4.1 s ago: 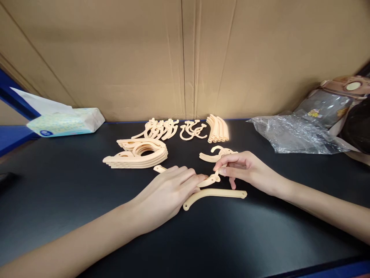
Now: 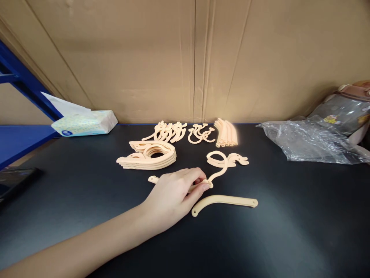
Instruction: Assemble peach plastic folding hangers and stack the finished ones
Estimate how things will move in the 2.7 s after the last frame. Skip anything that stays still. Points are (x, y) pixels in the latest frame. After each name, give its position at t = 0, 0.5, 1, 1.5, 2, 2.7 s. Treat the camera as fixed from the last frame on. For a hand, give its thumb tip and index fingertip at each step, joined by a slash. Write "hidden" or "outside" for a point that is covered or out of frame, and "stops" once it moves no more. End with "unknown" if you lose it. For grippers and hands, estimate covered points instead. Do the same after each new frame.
peach plastic hanger arm: (185, 188) (184, 192) (187, 200) (184, 198) (185, 200) (187, 204)
peach plastic hanger hook: (223, 159) (221, 156) (212, 156) (209, 156) (210, 154) (217, 162)
peach plastic hanger arm: (224, 199) (224, 199) (230, 198) (228, 195) (237, 201) (236, 196)
left hand: (209, 183)/(204, 189) (209, 180)/(205, 189) (214, 179)/(211, 182) (210, 174)/(212, 178) (213, 173)/(214, 182) (216, 182)/(220, 184)

